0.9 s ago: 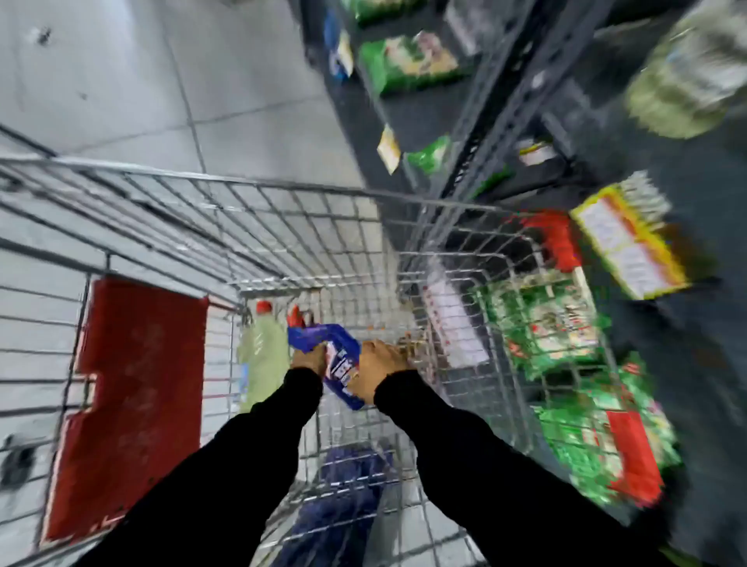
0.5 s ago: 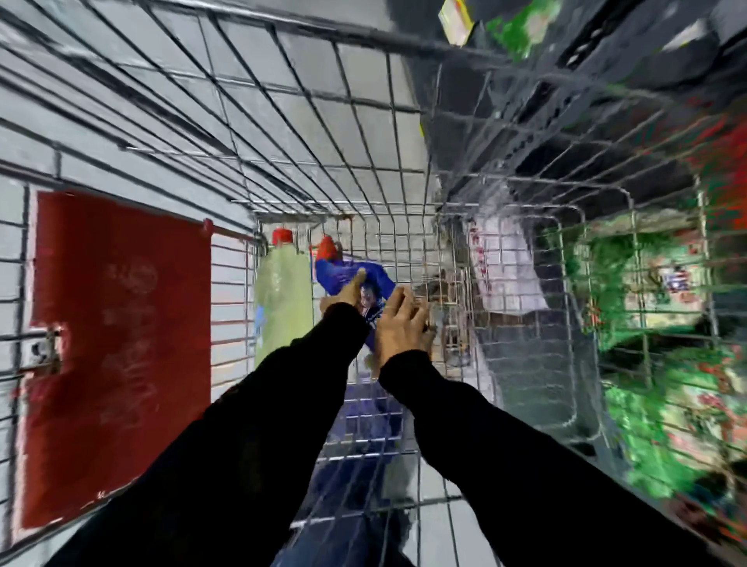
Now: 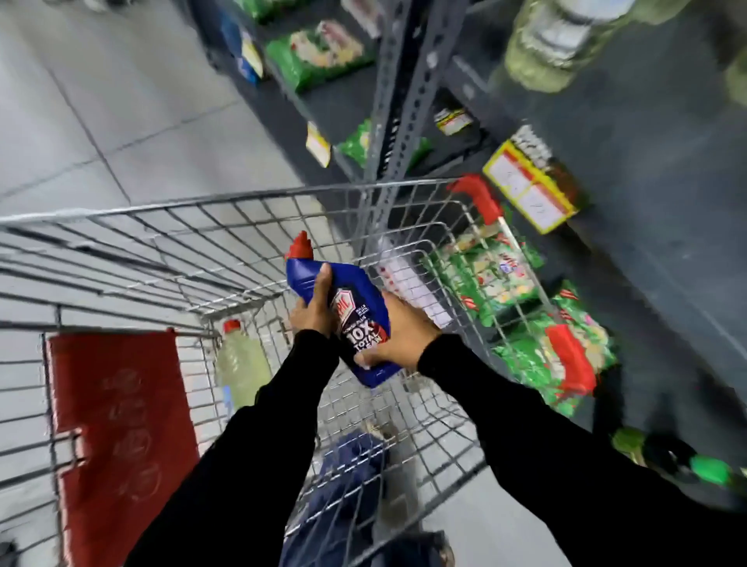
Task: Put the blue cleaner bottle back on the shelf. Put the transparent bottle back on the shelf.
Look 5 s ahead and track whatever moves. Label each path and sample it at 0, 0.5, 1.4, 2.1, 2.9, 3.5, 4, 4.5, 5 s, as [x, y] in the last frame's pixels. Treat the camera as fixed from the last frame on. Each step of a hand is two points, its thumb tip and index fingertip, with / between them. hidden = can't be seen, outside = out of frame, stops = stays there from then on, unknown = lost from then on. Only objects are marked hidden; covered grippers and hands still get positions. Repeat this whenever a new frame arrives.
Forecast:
blue Harpic cleaner bottle: [354, 318] [647, 480] outside outside hidden hidden hidden hidden hidden
transparent bottle of yellowish bleach: [243, 368] [243, 368] [243, 368] [243, 368] [243, 368] [252, 378] [270, 379] [420, 378] [635, 546]
left hand: [331, 256]/[338, 279] outside/[632, 342] unknown
right hand: [356, 361]/[371, 302] [643, 555]/[658, 513] outside outside [403, 354]/[405, 333] [254, 407]/[277, 389] [279, 410]/[262, 399] [417, 470]/[410, 428] outside

